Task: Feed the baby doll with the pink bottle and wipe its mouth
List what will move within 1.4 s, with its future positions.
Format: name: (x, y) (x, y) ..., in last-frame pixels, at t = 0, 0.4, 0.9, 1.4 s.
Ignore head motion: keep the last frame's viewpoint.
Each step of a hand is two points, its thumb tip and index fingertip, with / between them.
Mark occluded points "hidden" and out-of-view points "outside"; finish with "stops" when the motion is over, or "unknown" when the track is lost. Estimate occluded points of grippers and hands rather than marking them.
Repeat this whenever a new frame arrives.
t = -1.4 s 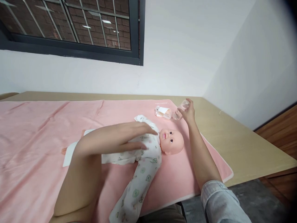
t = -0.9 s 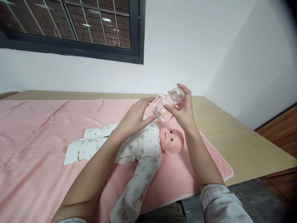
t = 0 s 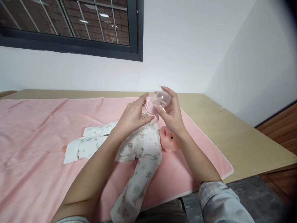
pink baby bottle: (149, 110) (139, 103) (119, 101) (110, 110)
clear bottle cap: (161, 100) (182, 95) (175, 116) (176, 116)
left hand: (154, 117)/(151, 94) (142, 108)/(140, 97) (124, 104)/(118, 97) (114, 114)/(108, 105)
right hand: (157, 106)/(162, 85) (177, 98)/(184, 89) (173, 117)/(176, 111) (174, 113)/(178, 111)

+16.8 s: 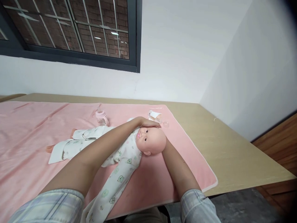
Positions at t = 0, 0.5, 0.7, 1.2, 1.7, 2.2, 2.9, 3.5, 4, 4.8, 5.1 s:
white wipe: (155, 115) (155, 115) (155, 115) (155, 115) (155, 115) (151, 121) (138, 129) (139, 126) (136, 119) (145, 141) (144, 140)
left hand: (162, 129)/(158, 135) (162, 133)/(161, 136) (162, 134)/(161, 135) (159, 123)/(157, 126) (144, 111)/(145, 113) (140, 114)/(142, 110) (136, 136)/(141, 127) (136, 129)/(138, 128) (135, 119)/(133, 121) (142, 140)/(138, 140) (140, 139)/(137, 138)

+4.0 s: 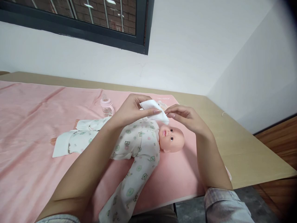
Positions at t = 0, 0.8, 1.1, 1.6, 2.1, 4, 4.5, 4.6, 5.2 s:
white wipe: (155, 111) (161, 135) (161, 134) (159, 129) (161, 127) (164, 129) (163, 128) (162, 127) (163, 132)
left hand: (161, 112)/(156, 114) (161, 135)/(156, 135) (159, 134)/(155, 133) (158, 131)/(154, 130) (158, 129)/(156, 130) (165, 130)/(161, 131) (163, 129)/(158, 128) (163, 128)/(156, 126) (161, 135)/(156, 131)
right hand: (171, 115)/(165, 113) (165, 118)/(165, 119) (163, 121)/(163, 122) stops

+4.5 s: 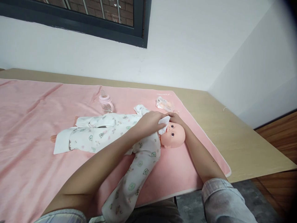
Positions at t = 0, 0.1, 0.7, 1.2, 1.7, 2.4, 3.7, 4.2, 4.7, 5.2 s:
left hand: (163, 125)/(158, 124) (163, 124)/(157, 122) (161, 130)/(156, 126) (160, 129)/(156, 128) (158, 128)/(155, 126) (161, 125)/(158, 127) (161, 128)/(159, 130) (163, 126)/(161, 129) (164, 126)/(162, 128) (161, 127)/(155, 124)

